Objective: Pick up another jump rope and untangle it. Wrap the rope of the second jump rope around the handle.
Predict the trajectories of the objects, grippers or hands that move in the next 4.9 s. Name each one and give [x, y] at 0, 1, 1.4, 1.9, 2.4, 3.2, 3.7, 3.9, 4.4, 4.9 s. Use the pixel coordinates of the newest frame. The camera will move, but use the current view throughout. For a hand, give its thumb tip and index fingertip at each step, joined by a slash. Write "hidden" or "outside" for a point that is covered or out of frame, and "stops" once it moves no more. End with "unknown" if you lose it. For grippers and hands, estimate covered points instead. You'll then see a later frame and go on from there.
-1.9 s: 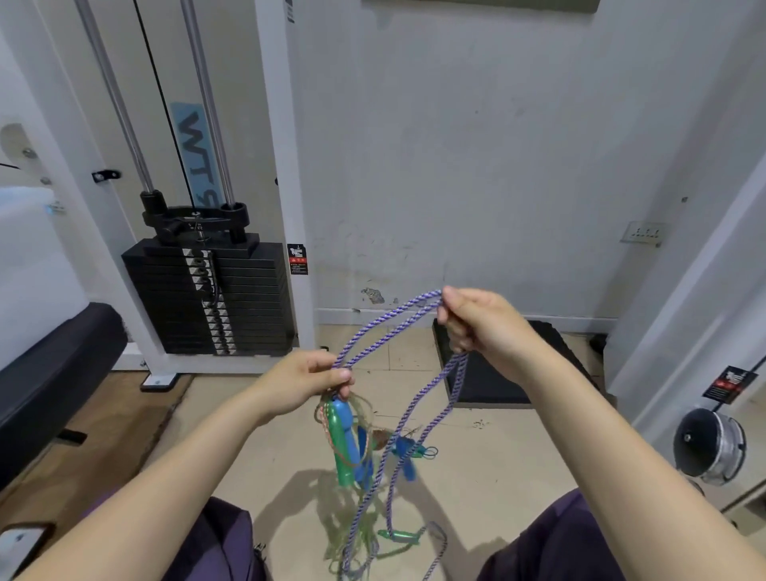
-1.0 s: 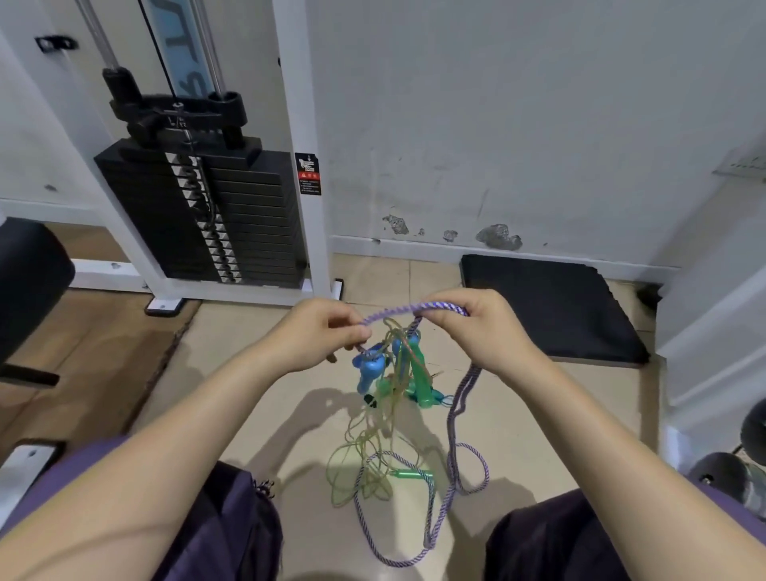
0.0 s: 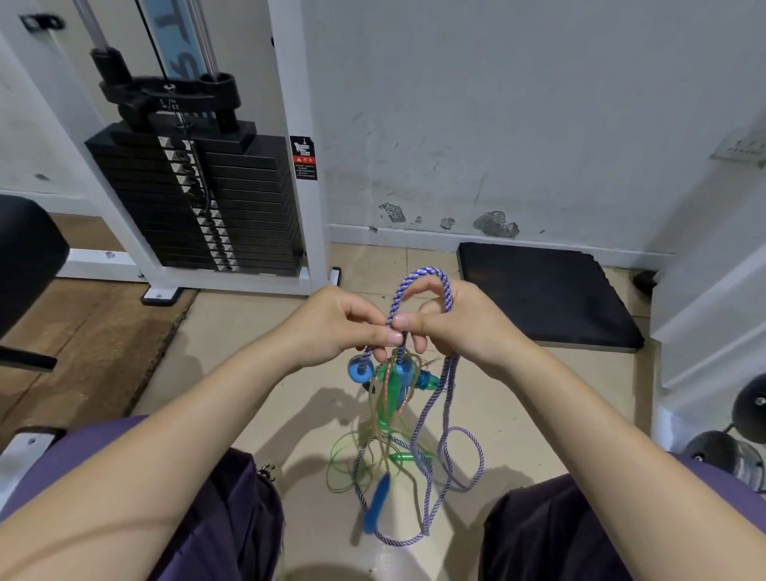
purple striped jump rope with blue handles: [381, 365] [374, 355] [381, 351] [377, 342] [356, 389] [394, 320] [397, 331] [400, 328] [406, 300] [377, 284]
tangled bunch of green and orange jump ropes: [378, 429] [368, 422] [348, 417] [363, 436] stops
left hand: [396, 337]/[393, 342] [395, 347]/[391, 335] [347, 302]/[337, 301] [397, 339]/[383, 315] [409, 372]/[402, 352] [400, 355]/[377, 355] [409, 369]/[391, 362] [409, 367]/[390, 359] [399, 332]/[386, 354] [376, 314]/[363, 318]
right hand: [392, 319]/[395, 304] [433, 286]/[436, 294] [436, 323]/[444, 340] [417, 316]/[428, 332] [418, 330]/[423, 325] [439, 288]/[460, 314] [413, 284]/[416, 307] [410, 281]/[429, 308] [455, 251]/[448, 298] [405, 342]/[410, 331]

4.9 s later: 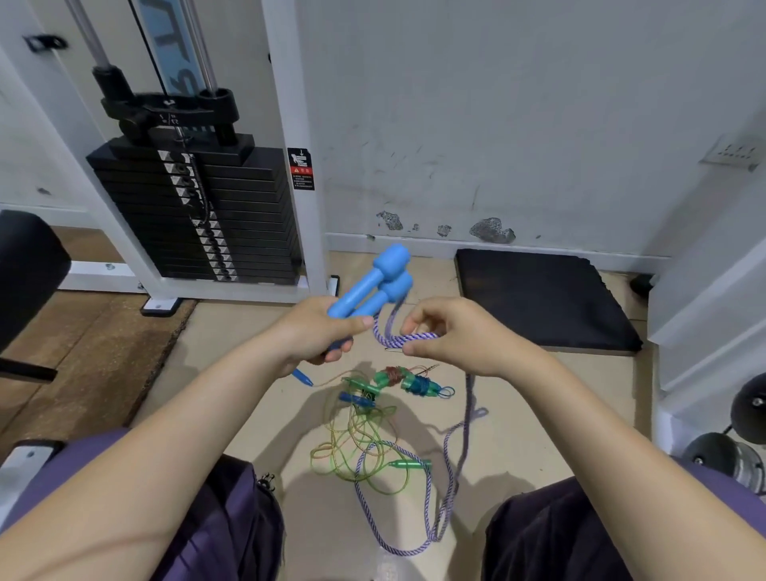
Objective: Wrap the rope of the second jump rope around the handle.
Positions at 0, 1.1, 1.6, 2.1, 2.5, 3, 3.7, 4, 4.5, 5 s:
purple striped jump rope with blue handles: [373, 291] [377, 266] [350, 255] [415, 341] [421, 355] [424, 361] [356, 247] [346, 251] [402, 341] [410, 360]
left hand: [373, 321]/[360, 326] [378, 291]/[367, 311] [350, 268]/[343, 293] [400, 359]/[378, 365] [413, 375]/[394, 382] [411, 383]/[385, 384] [363, 267]/[355, 290] [350, 267]/[345, 289] [398, 363]/[373, 368] [402, 381]/[373, 382]
right hand: [401, 348]/[406, 337] [395, 325]/[394, 311] [402, 310]/[411, 337] [424, 283]/[439, 305] [422, 276]/[442, 309] [420, 312]/[430, 324] [390, 321]/[401, 307] [405, 310]/[408, 339] [409, 308]/[422, 330] [403, 322]/[419, 310]

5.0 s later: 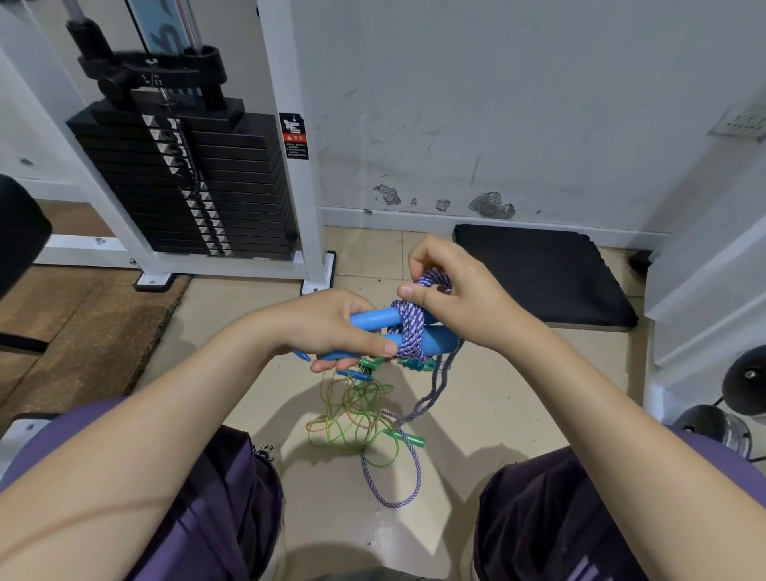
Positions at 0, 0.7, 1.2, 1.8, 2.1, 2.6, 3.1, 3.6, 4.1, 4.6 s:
purple striped jump rope with blue handles: [407, 329] [410, 293] [372, 228] [407, 300] [413, 337] [416, 327] [422, 337] [420, 342] [381, 240] [359, 246]
left hand: [399, 351]/[370, 352] [402, 314]/[381, 327] [367, 249]/[364, 278] [398, 319]/[376, 327] [406, 357]/[372, 355] [404, 353]/[378, 351] [407, 369]/[385, 349] [416, 347]/[383, 353] [366, 242]/[367, 271] [360, 252]/[343, 278]
right hand: [400, 291]/[416, 279] [417, 259]/[403, 257] [382, 303]/[380, 322] [418, 267]/[440, 288] [393, 296]/[421, 308] [405, 279]/[433, 297] [399, 289]/[439, 305] [400, 294]/[423, 308] [386, 300]/[392, 272] [392, 276]/[413, 306]

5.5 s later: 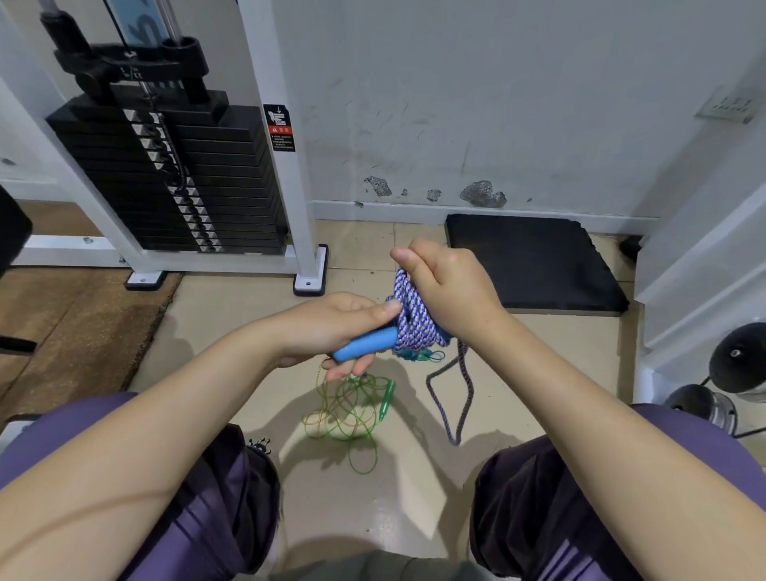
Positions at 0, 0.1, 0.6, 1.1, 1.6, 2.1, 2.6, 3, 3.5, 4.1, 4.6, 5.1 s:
purple striped jump rope with blue handles: [409, 321] [408, 322] [415, 334] [409, 334] [374, 241] [337, 228] [382, 302] [398, 320] [403, 336] [404, 313] [346, 250] [349, 268]
left hand: [406, 303]/[386, 353] [411, 329]/[376, 360] [418, 360]/[358, 342] [409, 365]/[360, 341] [386, 260]/[362, 284] [350, 231]/[326, 270] [398, 320]/[348, 330] [409, 341]/[357, 331] [411, 344]/[352, 338] [413, 310]/[366, 331] [353, 244]/[322, 286] [365, 269]/[316, 295]
right hand: [395, 247]/[421, 277] [386, 256]/[416, 278] [387, 270]/[426, 292] [390, 281]/[394, 304] [385, 262]/[377, 279] [359, 292]/[385, 302] [387, 291]/[414, 295] [380, 294]/[412, 296] [388, 298]/[400, 285] [423, 242]/[391, 284] [383, 299]/[382, 319] [398, 262]/[414, 293]

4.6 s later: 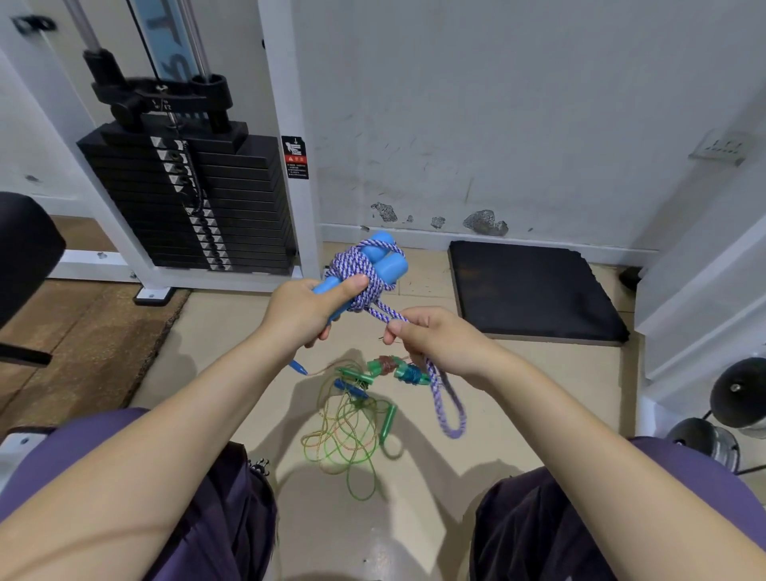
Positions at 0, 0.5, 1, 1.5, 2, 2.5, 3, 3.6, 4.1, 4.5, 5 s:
purple striped jump rope with blue handles: [357, 276] [360, 293] [407, 352] [406, 353] [384, 379] [384, 384] [382, 379] [358, 350] [349, 335] [353, 337] [355, 331]
left hand: [364, 271]/[333, 308] [374, 294]/[326, 317] [416, 368]/[359, 361] [407, 370]/[365, 366] [411, 388]/[408, 376] [422, 377]/[393, 375] [415, 378]/[387, 371] [385, 317]/[358, 343] [371, 293]/[368, 324] [371, 291]/[366, 326] [370, 288]/[360, 324]
right hand: [391, 323]/[389, 343] [406, 289]/[421, 319] [404, 288]/[435, 319] [417, 272]/[446, 314] [376, 310]/[422, 336] [379, 314]/[420, 340] [388, 314]/[416, 338] [423, 295]/[428, 306] [427, 283]/[440, 308] [421, 303]/[409, 300] [393, 328]/[406, 315]

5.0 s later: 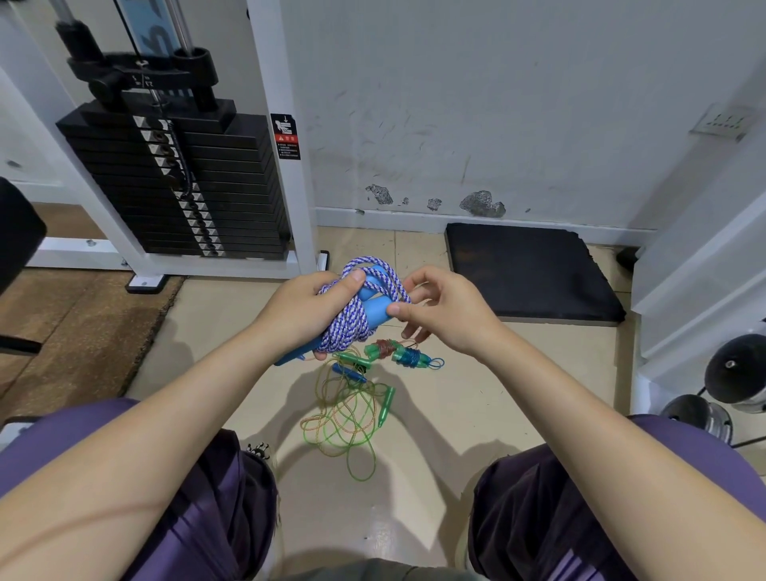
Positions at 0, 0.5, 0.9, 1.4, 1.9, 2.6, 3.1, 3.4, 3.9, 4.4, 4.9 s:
purple striped jump rope with blue handles: [351, 314] [358, 331] [360, 327] [360, 328] [363, 331] [360, 324] [360, 331] [362, 320] [355, 315] [351, 311] [347, 304]
left hand: [365, 269]/[355, 307] [378, 290]/[353, 325] [378, 286]/[362, 321] [379, 285]/[357, 319] [382, 288]/[358, 325] [381, 281]/[355, 318] [379, 289]/[353, 326] [378, 276]/[360, 313] [371, 269]/[363, 309] [365, 262]/[354, 302] [360, 257]/[354, 295]
right hand: [390, 310]/[402, 296] [400, 296]/[403, 298] [399, 289]/[400, 285] [398, 289]/[398, 285] [391, 304]/[398, 297] [377, 307]/[389, 308] [387, 305]/[386, 321] [384, 295]/[413, 267] [383, 298]/[380, 289] [377, 332]/[386, 322] [372, 308]/[372, 280]

